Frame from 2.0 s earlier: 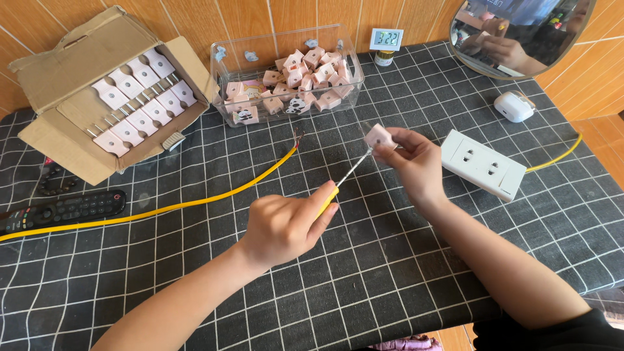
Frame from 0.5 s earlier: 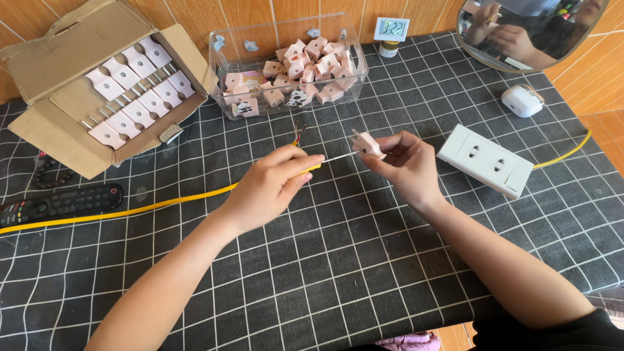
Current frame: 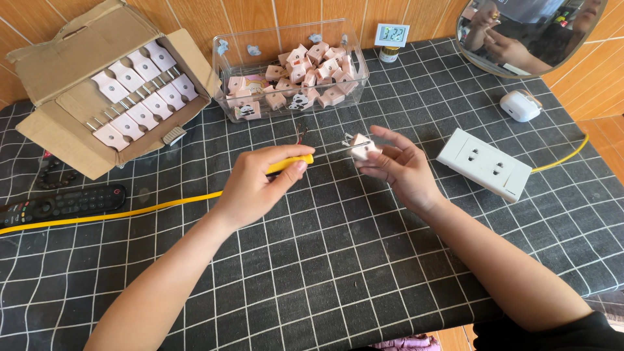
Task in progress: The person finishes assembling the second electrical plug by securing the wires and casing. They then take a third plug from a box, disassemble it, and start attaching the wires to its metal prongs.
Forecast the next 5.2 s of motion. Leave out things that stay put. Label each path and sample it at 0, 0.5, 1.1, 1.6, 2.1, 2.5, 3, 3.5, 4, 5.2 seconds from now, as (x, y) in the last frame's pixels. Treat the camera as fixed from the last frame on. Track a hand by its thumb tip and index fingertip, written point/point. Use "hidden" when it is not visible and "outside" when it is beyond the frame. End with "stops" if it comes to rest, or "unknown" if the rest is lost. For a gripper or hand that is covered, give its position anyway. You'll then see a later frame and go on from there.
yellow and blue screwdriver: (303, 160) (307, 166) (309, 168) (298, 179) (323, 216) (321, 215) (321, 215) (320, 216) (316, 213) (309, 168)
pink two-prong plug: (363, 147) (371, 142) (367, 152) (350, 165) (338, 197) (339, 198) (338, 199) (338, 202) (339, 203) (366, 152)
left hand: (303, 162)/(315, 148) (309, 168)/(317, 158) (311, 169)/(320, 158) (321, 184)/(319, 164) (340, 218)/(330, 182) (340, 220)/(333, 186) (339, 218)/(336, 188) (338, 220)/(336, 190) (338, 224)/(338, 189) (301, 173)/(319, 166)
right hand: (370, 154)/(371, 130) (386, 144)/(368, 139) (381, 147)/(362, 155) (362, 164)/(342, 168) (337, 194)/(327, 189) (339, 196)/(331, 197) (335, 196)/(326, 194) (337, 200)/(328, 196) (337, 200)/(327, 196) (381, 145)/(359, 135)

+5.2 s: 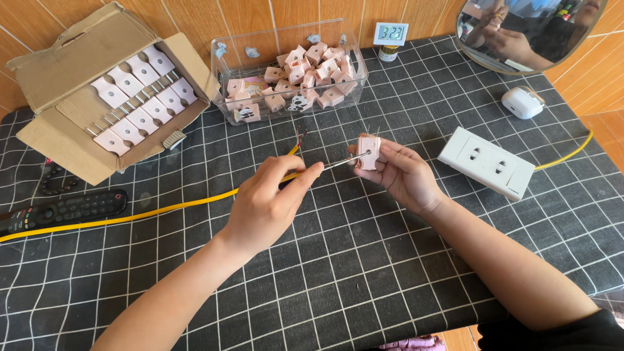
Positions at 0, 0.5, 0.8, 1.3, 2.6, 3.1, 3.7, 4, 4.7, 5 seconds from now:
yellow and blue screwdriver: (310, 171) (311, 180) (320, 180) (309, 176) (298, 178) stops
pink two-prong plug: (368, 152) (365, 157) (370, 153) (368, 155) (355, 168) (337, 194) (338, 197) (338, 198) (340, 198) (344, 197)
left hand: (302, 175)/(320, 169) (305, 182)/(325, 181) (313, 188)/(331, 187) (301, 174)/(309, 170) (323, 187)/(322, 169) (342, 213)/(334, 178) (345, 213)/(341, 192) (347, 211)/(343, 193) (345, 209)/(345, 192) (347, 215)/(349, 199)
right hand: (382, 145)/(360, 135) (379, 152)/(359, 138) (380, 150)/(368, 136) (373, 152)/(366, 137) (366, 161)/(349, 164) (348, 181)/(333, 190) (350, 178)/(333, 194) (352, 183)/(331, 195) (349, 192)/(329, 190) (337, 206)/(328, 189)

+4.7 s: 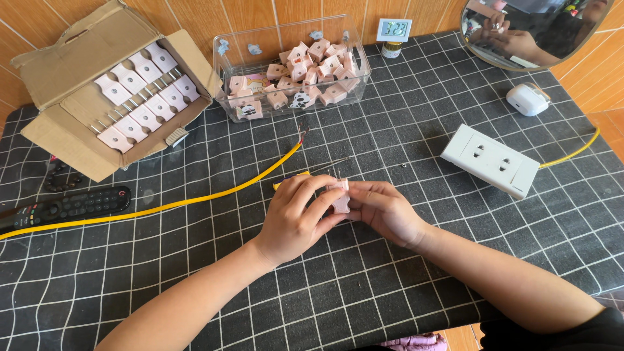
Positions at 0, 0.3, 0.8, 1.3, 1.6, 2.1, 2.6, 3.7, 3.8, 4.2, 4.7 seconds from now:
yellow and blue screwdriver: (303, 175) (303, 175) (303, 175) (303, 175) (303, 175) (303, 175) (303, 175) (301, 163) (304, 167) (303, 170) (308, 193)
pink two-prong plug: (340, 196) (344, 196) (338, 196) (337, 195) (340, 196) (343, 204) (338, 195) (377, 142) (376, 143) (373, 145) (370, 149)
left hand: (345, 207)/(345, 190) (347, 213)/(349, 198) (335, 192)/(335, 186) (334, 186)/(335, 180) (336, 189)/(336, 182) (341, 197)/(342, 189) (334, 189)/(333, 183) (303, 165)/(305, 151) (308, 170)/(308, 155) (307, 175)/(314, 161) (319, 190)/(320, 178)
right hand: (349, 190)/(329, 188) (337, 204)/(329, 187) (334, 210)/(333, 187) (411, 167)/(411, 167) (396, 157)/(400, 161) (343, 197)/(339, 206) (341, 205)/(334, 195) (373, 147)/(374, 140) (372, 148)/(374, 141) (367, 149)/(370, 142) (363, 156)/(366, 145)

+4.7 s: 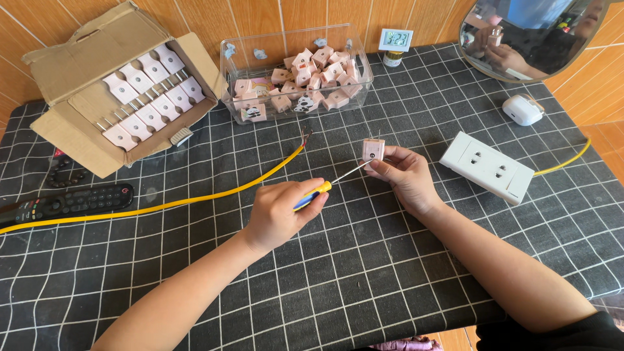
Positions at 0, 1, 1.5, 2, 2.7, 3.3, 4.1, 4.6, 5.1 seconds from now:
pink two-prong plug: (373, 154) (369, 160) (367, 163) stops
left hand: (324, 192)/(326, 180) (329, 196)/(343, 186) (325, 194)/(333, 184) (326, 193)/(336, 187) (322, 189)/(323, 175) (321, 189)/(321, 173) (324, 193)/(340, 189) (328, 197)/(345, 194) (332, 195)/(328, 175)
right hand: (367, 160)/(369, 150) (363, 170)/(371, 159) (363, 173)/(371, 161) stops

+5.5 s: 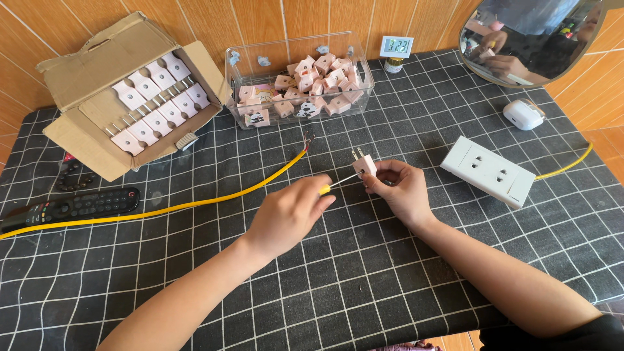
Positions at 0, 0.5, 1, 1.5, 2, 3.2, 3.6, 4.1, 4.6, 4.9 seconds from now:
yellow and blue screwdriver: (324, 189) (322, 188) (326, 191) (328, 193) (324, 193) hidden (309, 198) stops
pink two-prong plug: (365, 169) (365, 168) (371, 164) (372, 166) (374, 167) (346, 191) (309, 164) (104, 87) (114, 107) (125, 116)
left hand: (330, 195)/(330, 181) (326, 193)/(321, 179) (332, 198)/(332, 183) (322, 202)/(338, 192) (327, 198)/(334, 189) (340, 207)/(339, 180) (309, 178)/(301, 159) (113, 89)/(99, 79) (124, 111)/(107, 103) (131, 125)/(116, 121)
right hand: (364, 178)/(370, 169) (363, 176)/(370, 168) (365, 173)/(373, 165) (367, 176)/(376, 167) (366, 177)/(381, 168) (351, 202)/(354, 185) (348, 202)/(344, 187) (348, 202)/(345, 199) (347, 206)/(344, 203) (348, 209)/(343, 205)

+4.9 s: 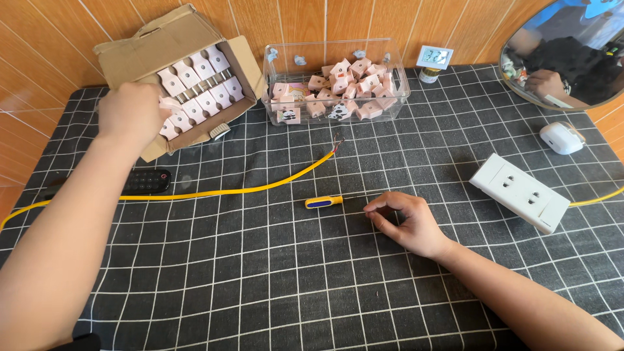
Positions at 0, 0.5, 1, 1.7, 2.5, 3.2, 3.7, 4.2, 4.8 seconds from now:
pink two-prong plug: (167, 102) hidden hidden (154, 85) (158, 92) stops
pink two-prong plug: hidden hidden hidden hidden hidden (385, 144) (384, 183) (389, 180) (395, 189)
left hand: (169, 111)/(155, 106) (152, 96)/(156, 97) (154, 96)/(140, 82) (167, 97)/(164, 95) (312, 111)/(297, 91) (383, 151)/(383, 141) (327, 209)/(334, 192) (331, 205)/(338, 193) (331, 212)/(341, 203)
right hand: (371, 215)/(367, 211) (369, 217)/(365, 215) (369, 218)/(365, 214) (368, 219)/(364, 216) (367, 219)/(364, 218) (401, 188)/(361, 182) (395, 186)/(373, 172) (400, 182)/(381, 169) (397, 179)/(380, 173)

